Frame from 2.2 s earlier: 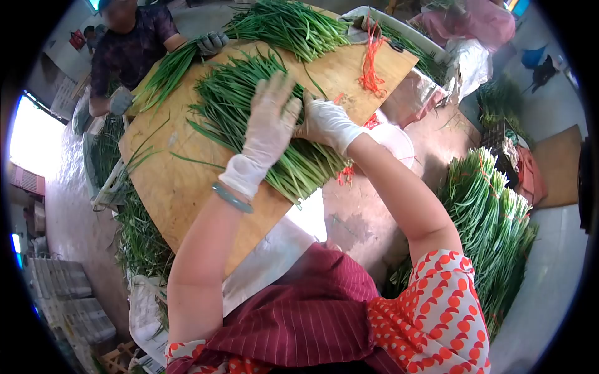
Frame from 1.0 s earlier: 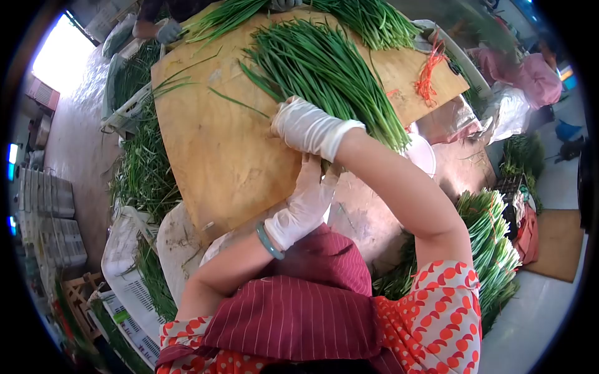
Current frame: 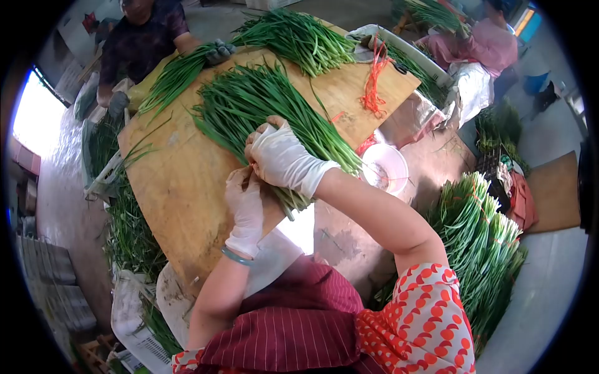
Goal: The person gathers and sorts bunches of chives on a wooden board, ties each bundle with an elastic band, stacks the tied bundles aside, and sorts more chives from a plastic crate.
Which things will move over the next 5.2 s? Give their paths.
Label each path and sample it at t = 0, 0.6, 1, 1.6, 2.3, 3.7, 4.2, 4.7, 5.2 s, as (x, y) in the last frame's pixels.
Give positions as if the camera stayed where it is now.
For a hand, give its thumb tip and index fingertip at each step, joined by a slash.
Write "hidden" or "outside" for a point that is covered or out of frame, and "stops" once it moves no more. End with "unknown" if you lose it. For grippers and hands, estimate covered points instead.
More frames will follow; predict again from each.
bunch of green chives: (270, 123) (270, 123) (270, 123) (270, 123) (270, 123) (221, 172) (205, 168) stops
red tying band: (251, 166) (249, 164) (251, 165) (338, 124) (335, 117) (187, 213) (173, 200) stops
left hand: (256, 173)/(254, 167) (249, 170)/(248, 166) (248, 170)/(251, 165) (248, 170)/(250, 166) (248, 170)/(248, 167) (186, 193)/(190, 195) (184, 199)/(185, 199) stops
right hand: (258, 162)/(259, 159) (345, 121)/(345, 117) (357, 130)/(357, 124) (351, 124)/(352, 118) (327, 122)/(324, 122) (205, 224)/(203, 214) (190, 195)/(184, 192) (188, 192)/(186, 191) (189, 198)/(185, 195)

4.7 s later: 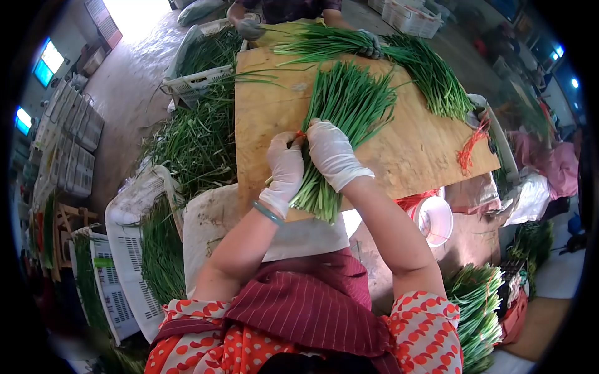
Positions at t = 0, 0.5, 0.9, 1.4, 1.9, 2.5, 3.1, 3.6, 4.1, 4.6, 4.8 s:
bunch of green chives: (337, 126) (340, 123) (335, 126) (334, 127) (330, 125) (305, 123) (258, 149) (262, 147) (287, 142) (294, 139) (297, 134)
red tying band: (300, 136) (308, 133) (305, 134) (321, 142) (323, 133) (313, 145) (314, 147) (317, 151) (312, 150) (312, 145) (312, 143)
left hand: (300, 139)/(299, 138) (303, 140)/(305, 137) (305, 139)/(307, 138) (312, 139)/(312, 139) (322, 143)/(324, 139) (320, 168)/(284, 149) (318, 156)/(307, 125) (314, 138)/(311, 130) (306, 163)/(314, 123) (312, 148)/(316, 110) (309, 160)/(310, 120)
right hand: (315, 135)/(312, 133) (317, 140)/(313, 135) (317, 141)/(312, 135) (317, 151)/(327, 142) (323, 141)/(328, 135) (329, 125)/(325, 131) (314, 125)/(309, 129) (323, 122)/(319, 126) (319, 157)/(322, 156) (321, 141)/(316, 145) (326, 109)/(331, 98)

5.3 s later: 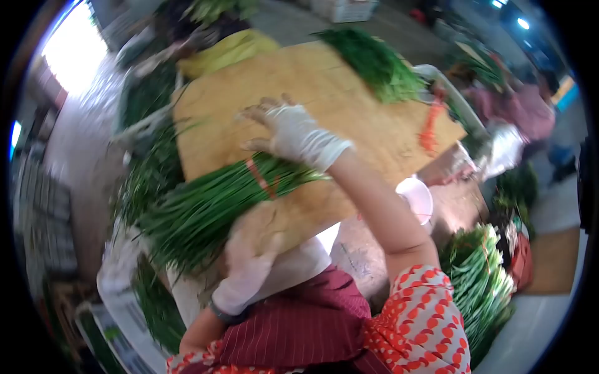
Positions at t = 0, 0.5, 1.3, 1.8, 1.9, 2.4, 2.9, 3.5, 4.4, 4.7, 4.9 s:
bunch of green chives: (225, 201) (174, 165) (191, 108) (219, 99) (216, 96) (158, 181) (212, 226) (212, 220) (209, 200) stops
red tying band: (259, 178) (248, 184) (221, 199) (227, 187) (229, 196) (236, 207) (243, 217) (254, 208) (246, 200) (243, 200) (245, 193)
left hand: (278, 238)/(261, 201) (231, 203)/(230, 190) (222, 147)/(194, 98) (214, 125)/(198, 107) (214, 130)/(200, 110) (62, 211)/(67, 184) (201, 231)/(159, 181) (253, 232)/(237, 173) (255, 209)/(233, 157) (250, 207)/(232, 156) (248, 205)/(229, 154)
right hand: (249, 144)/(247, 102) (242, 195)/(225, 142) (204, 141)/(213, 102) (224, 132)/(228, 113) (225, 130)/(229, 113) (170, 167)/(164, 145) (245, 194)/(228, 127) (282, 197)/(249, 161) (268, 201)/(242, 191) (257, 208)/(248, 206) (270, 206)/(266, 207)

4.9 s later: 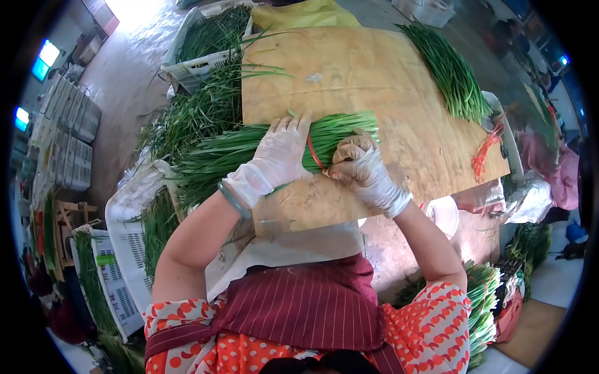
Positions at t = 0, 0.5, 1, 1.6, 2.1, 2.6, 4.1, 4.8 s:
bunch of green chives: (274, 151) (276, 154) (273, 154) (275, 153) (286, 156) (323, 161) (506, 333) (482, 294)
red tying band: (315, 156) (317, 162) (318, 153) (325, 155) (329, 160) (333, 171) (497, 326) (486, 291)
left hand: (308, 169)/(307, 112) (311, 174)/(304, 118) (309, 169)/(308, 116) (310, 146)/(315, 115) (322, 181)/(324, 119) (330, 183)/(340, 119) (472, 201)/(478, 163) (337, 144)/(330, 116)
right hand: (337, 177)/(334, 176) (320, 151)/(311, 149) (336, 189)/(334, 171) (330, 187)/(331, 197) (366, 185)/(354, 192) (358, 214)/(343, 220) (504, 360)/(506, 338) (474, 260)/(473, 257)

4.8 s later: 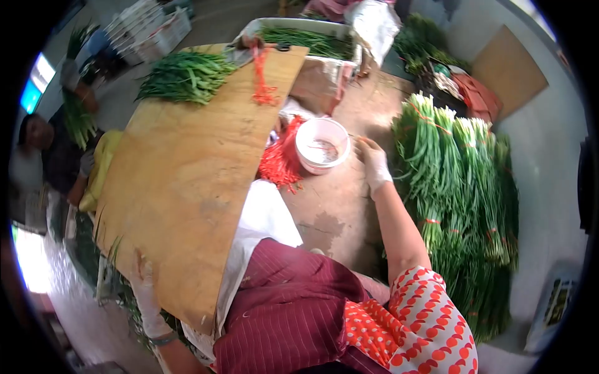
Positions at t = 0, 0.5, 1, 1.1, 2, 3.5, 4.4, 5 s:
bunch of green chives: (185, 77) (185, 77) (185, 77) (185, 77) (185, 77) (144, 163) (133, 188) (100, 162)
red tying band: hidden hidden (256, 67) (242, 69) (218, 213) stops
left hand: (147, 262)/(136, 249) (155, 314)/(147, 308) (155, 293)/(145, 282) (159, 267)/(148, 252) (120, 219)/(126, 212) (111, 172)/(126, 166) (115, 194)/(129, 191) (104, 183)/(92, 167)
right hand: (360, 140)/(358, 138) (272, 92)/(273, 87) (248, 57)/(253, 54) (218, 72)/(224, 68) (206, 65)/(212, 61) (144, 128)/(163, 139) (118, 196)/(128, 203) (105, 184)/(91, 147)

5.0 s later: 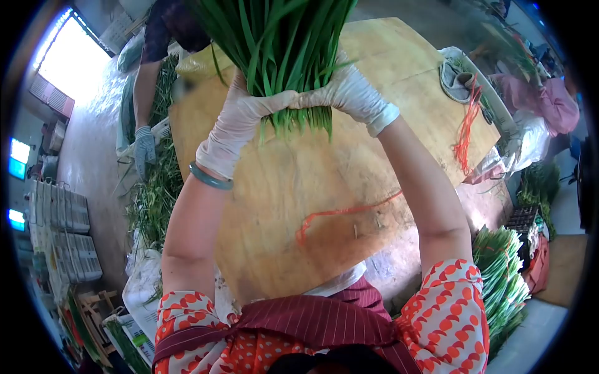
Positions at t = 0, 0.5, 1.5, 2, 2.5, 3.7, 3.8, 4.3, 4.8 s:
bunch of green chives: (284, 56) (291, 62) (369, 150) (333, 174) (332, 172) (331, 164) stops
red tying band: (344, 210) (344, 210) (344, 210) (344, 210) (344, 210) (313, 193) (312, 190) (303, 184) (394, 173)
left hand: (292, 97)/(276, 54) (302, 110)/(293, 84) (382, 151)/(381, 134) (352, 196)/(349, 192) (359, 233)/(311, 210) (317, 225)/(312, 210) (319, 216)/(316, 206) (314, 205)/(313, 200) (309, 201)/(309, 196)
right hand: (291, 99)/(304, 32) (303, 118)/(302, 88) (391, 161)/(358, 150) (357, 204)/(356, 193) (385, 207)/(385, 183) (320, 215)/(318, 210) (321, 212)/(319, 208) (398, 162)/(399, 151) (406, 170)/(405, 168)

